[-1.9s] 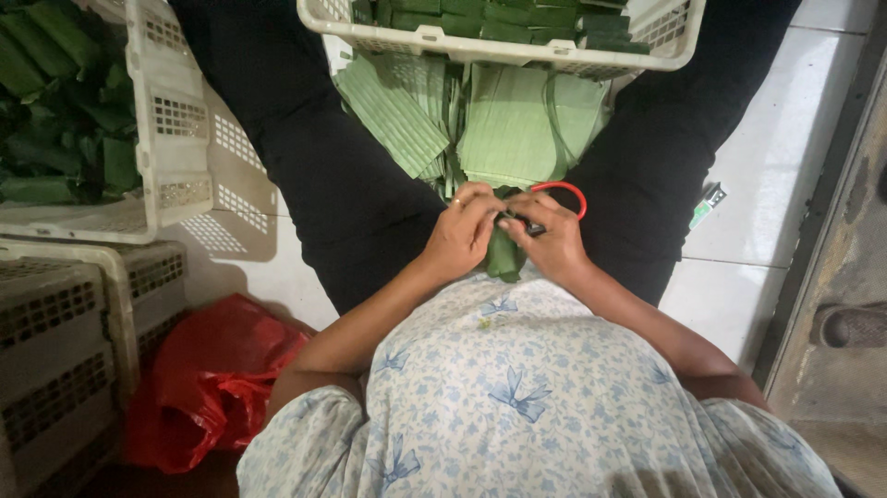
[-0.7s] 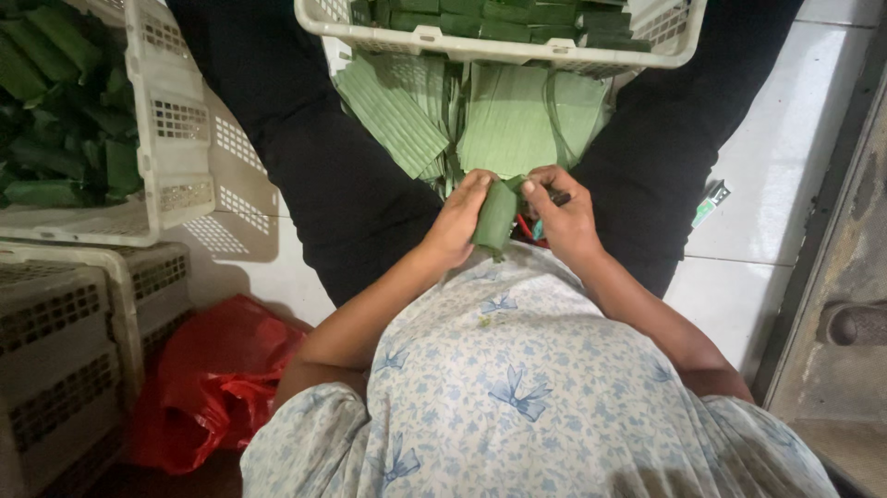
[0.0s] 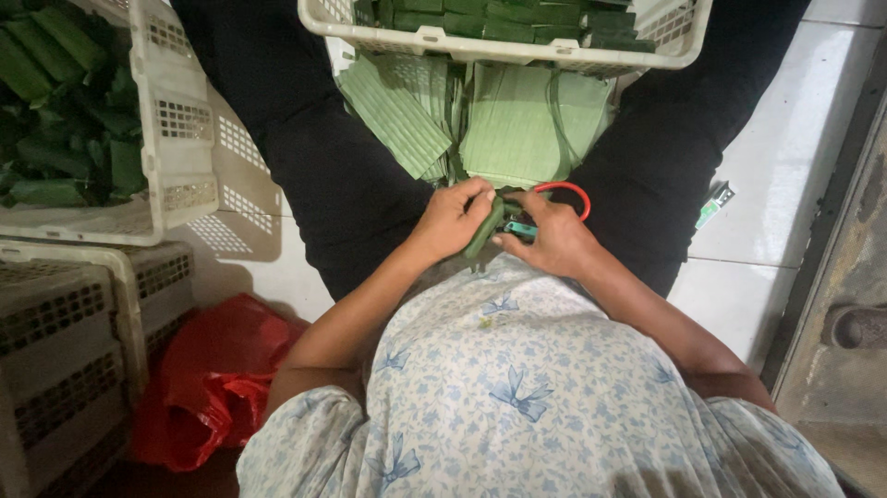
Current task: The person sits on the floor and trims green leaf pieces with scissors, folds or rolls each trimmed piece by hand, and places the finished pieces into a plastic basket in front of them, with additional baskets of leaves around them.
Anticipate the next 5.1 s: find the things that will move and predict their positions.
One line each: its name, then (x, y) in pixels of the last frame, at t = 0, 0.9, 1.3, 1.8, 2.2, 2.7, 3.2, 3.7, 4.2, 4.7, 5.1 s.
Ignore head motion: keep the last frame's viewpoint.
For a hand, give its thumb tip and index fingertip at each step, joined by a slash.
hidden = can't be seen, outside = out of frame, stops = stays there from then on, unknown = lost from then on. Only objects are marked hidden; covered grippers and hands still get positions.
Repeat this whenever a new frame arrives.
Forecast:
folded banana leaf parcel: (484, 228) (449, 213) (293, 182) (17, 127) stops
small teal stapler: (520, 228) (508, 199) (443, 133) (491, 145) (537, 170) (601, 136) (561, 155) hidden hidden hidden hidden
narrow ribbed banana leaf strip: (396, 115) (396, 115) (395, 116) (421, 128) (490, 157) (456, 149) (394, 106) (459, 146) (458, 152) (501, 176) (474, 180)
small dark green leaf roll: hidden hidden hidden hidden hidden hidden (613, 16) (609, 40) (608, 29) (499, 162) (465, 167)
left hand: (489, 197)/(491, 196) (445, 180)/(451, 179) (172, 190)/(182, 162) (414, 151)/(397, 129) (483, 160)/(476, 141) (450, 164)/(449, 158) (384, 132)/(388, 121) (449, 158)/(452, 163) (442, 159)/(447, 142) (465, 134)/(483, 140) (454, 155)/(457, 139)
right hand: (498, 241)/(509, 196) (502, 212)/(497, 178) (431, 128)/(432, 111) (468, 154)/(473, 144) (515, 167)/(528, 165) (586, 127)/(595, 129) (548, 153)/(536, 139) (607, 22)/(606, 19) (595, 31)/(603, 3) (499, 184)/(502, 146) (522, 193)/(515, 178)

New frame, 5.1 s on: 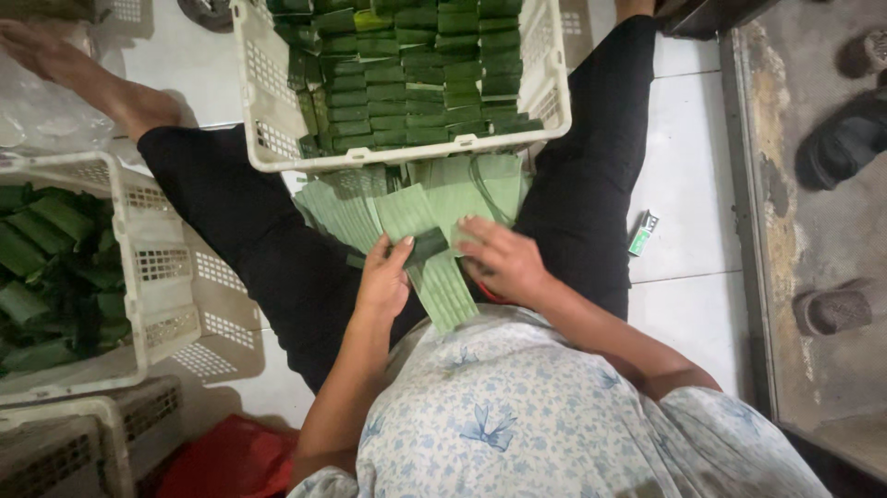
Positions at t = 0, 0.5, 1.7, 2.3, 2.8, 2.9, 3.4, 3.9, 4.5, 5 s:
small teal stapler: hidden (477, 247) (497, 261) (546, 258) (534, 259) (514, 254) (481, 263) (467, 271) (493, 264) hidden
narrow ribbed banana leaf strip: (427, 257) (436, 237) (469, 277) (507, 247) (492, 243) (470, 242) hidden hidden hidden hidden
wide banana leaf wrapper: hidden (451, 198) (451, 198) (449, 206) (413, 223) (414, 243) (439, 269) (423, 257) (444, 268) (449, 284)
left hand: (409, 240)/(409, 226) (433, 257)/(437, 242) (444, 236)/(439, 243) (426, 211)/(414, 212) (400, 239)/(407, 209) (394, 262)/(408, 224) (454, 270)/(449, 252) (441, 252)/(432, 236) (445, 262)/(437, 243) (437, 240)/(441, 236)
right hand: (471, 259)/(460, 248) (455, 258)/(466, 235) (480, 277)/(477, 259) (516, 246)/(513, 231) (503, 244)/(499, 226) (485, 242)/(484, 224) (460, 260)/(455, 253) (447, 280)/(446, 243) (470, 259)/(468, 242) (455, 238)/(452, 239)

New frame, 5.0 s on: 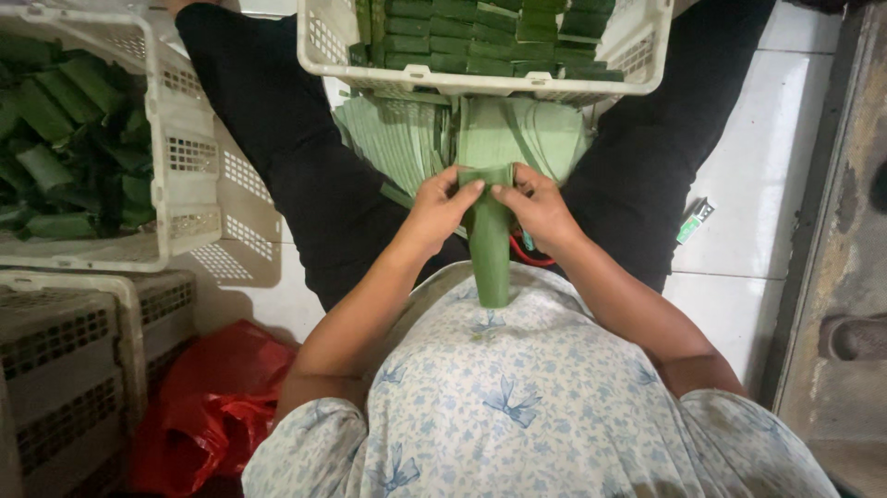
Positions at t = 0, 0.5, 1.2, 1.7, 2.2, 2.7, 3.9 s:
small teal stapler: hidden hidden hidden hidden (508, 231) (506, 242) (537, 234)
wide banana leaf wrapper: (489, 235) (491, 250) (494, 249) (494, 245) (467, 251) (459, 263) (480, 192)
left hand: (479, 188)/(483, 183) (483, 205)/(490, 198) (483, 202)/(487, 197) (487, 190)/(501, 198) (479, 200)/(483, 211) (489, 227)/(479, 224) (486, 205)/(470, 162)
right hand: (498, 188)/(494, 189) (504, 214)/(506, 196) (506, 209)/(504, 200) (514, 193)/(514, 192) (500, 236)/(496, 206) (493, 261)/(496, 219) (515, 234)/(514, 212)

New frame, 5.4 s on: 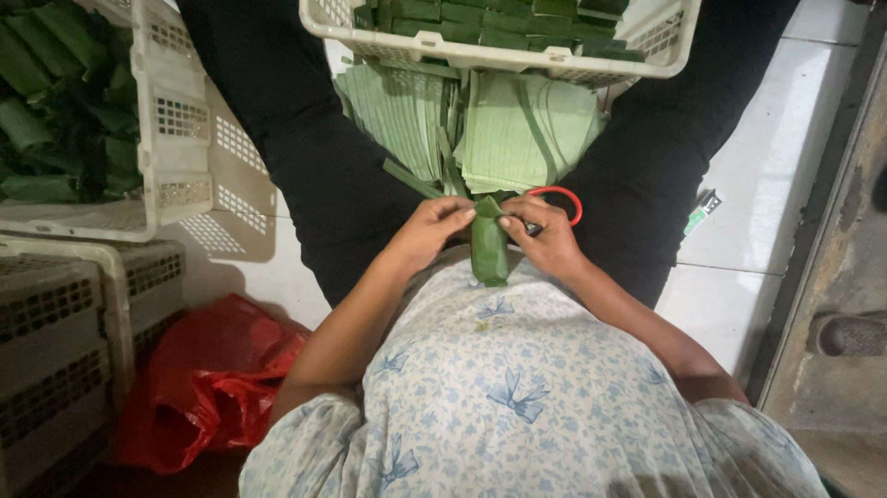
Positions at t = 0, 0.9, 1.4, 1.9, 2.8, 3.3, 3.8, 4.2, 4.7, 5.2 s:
small teal stapler: (531, 228) (514, 231) (504, 232) (496, 236) (450, 133) (423, 118) (460, 161) (611, 17) hidden hidden
wide banana leaf wrapper: (488, 242) (488, 233) (466, 242) (464, 247) (246, 145) (108, 81) stops
narrow ribbed banana leaf strip: hidden hidden (404, 119) (404, 119) (404, 119) (396, 122) (420, 164) (451, 189) (457, 186) (460, 175)
small dark green leaf roll: hidden hidden hidden hidden hidden hidden hidden (595, 40) (596, 32) (583, 12)
left hand: (470, 216)/(477, 217) (475, 196)/(490, 201) (470, 202)/(472, 210) (479, 213)/(475, 214) (144, 173)/(154, 145) (340, 174)/(348, 166) (407, 157)/(404, 135) (446, 163)/(453, 158) (461, 173)/(471, 169) (441, 148)/(456, 148)
right hand: (503, 222)/(503, 212) (510, 199)/(510, 199) (488, 248)/(493, 200) (480, 251)/(490, 217) (429, 131)/(436, 126) (403, 130)/(423, 112) (438, 176)/(442, 160) (603, 10)/(593, 2) (602, 7)/outside (568, 35)/outside

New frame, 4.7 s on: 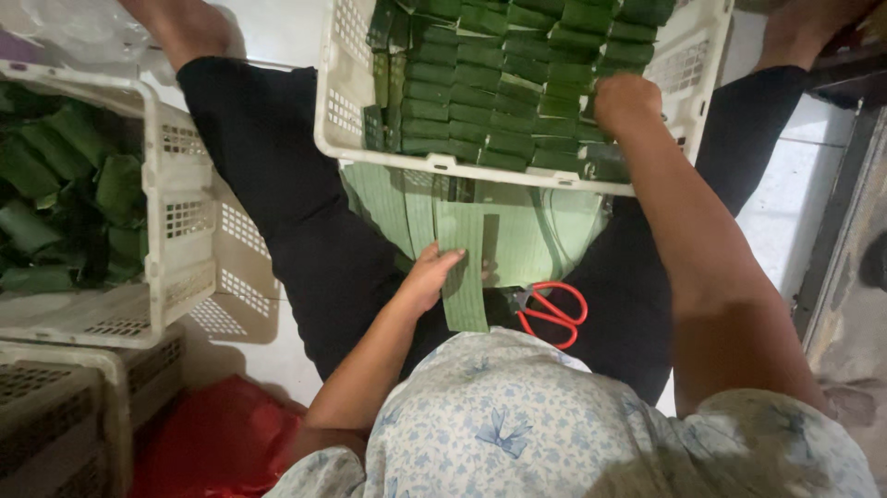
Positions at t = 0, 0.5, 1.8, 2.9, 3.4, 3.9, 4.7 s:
small teal stapler: hidden hidden hidden (528, 297) (582, 312) stops
narrow ribbed banana leaf strip: (462, 266) (465, 255) (496, 267) (501, 309) (555, 291) (544, 295) (550, 283)
wide banana leaf wrapper: hidden hidden (511, 228) (511, 228) (511, 228) (511, 226) (514, 276)
left hand: (465, 250)/(474, 244) (445, 226)/(460, 222) (489, 270)/(499, 258) (506, 299)/(498, 287) (478, 205)/(462, 191) (473, 197)/(466, 195) (449, 234)/(470, 235)
right hand: (602, 98)/(598, 88) (572, 139)/(582, 106) (508, 296)/(519, 273) (507, 312)/(504, 278) (558, 289)/(553, 270) (553, 295)/(543, 272) (561, 283)/(560, 259)

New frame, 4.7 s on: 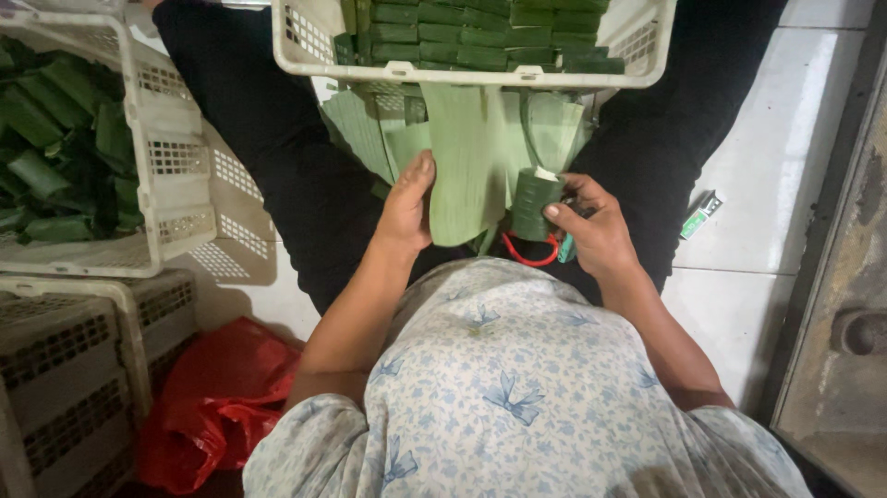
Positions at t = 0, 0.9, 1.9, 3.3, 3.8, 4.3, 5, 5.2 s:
small teal stapler: (568, 238) (537, 202) (530, 206) (531, 218) (532, 212) (535, 235) (502, 239) (501, 238)
wide banana leaf wrapper: (466, 163) (472, 208) (475, 222) (472, 254) (475, 261) (470, 240) (444, 273) (445, 274)
left hand: (428, 161)/(450, 162) (487, 206)/(485, 193) (482, 211)/(476, 187) (466, 195)/(477, 196) (484, 214)/(475, 209) (477, 182)/(494, 193) (478, 218)/(479, 219) (480, 225)/(481, 223)
right hand: (550, 208)/(548, 184) (512, 197)/(508, 188) (509, 203)/(509, 177) (499, 210)/(498, 200) (503, 207)/(509, 197) (518, 193)/(517, 191) (484, 255)/(493, 216) (488, 254)/(500, 221)

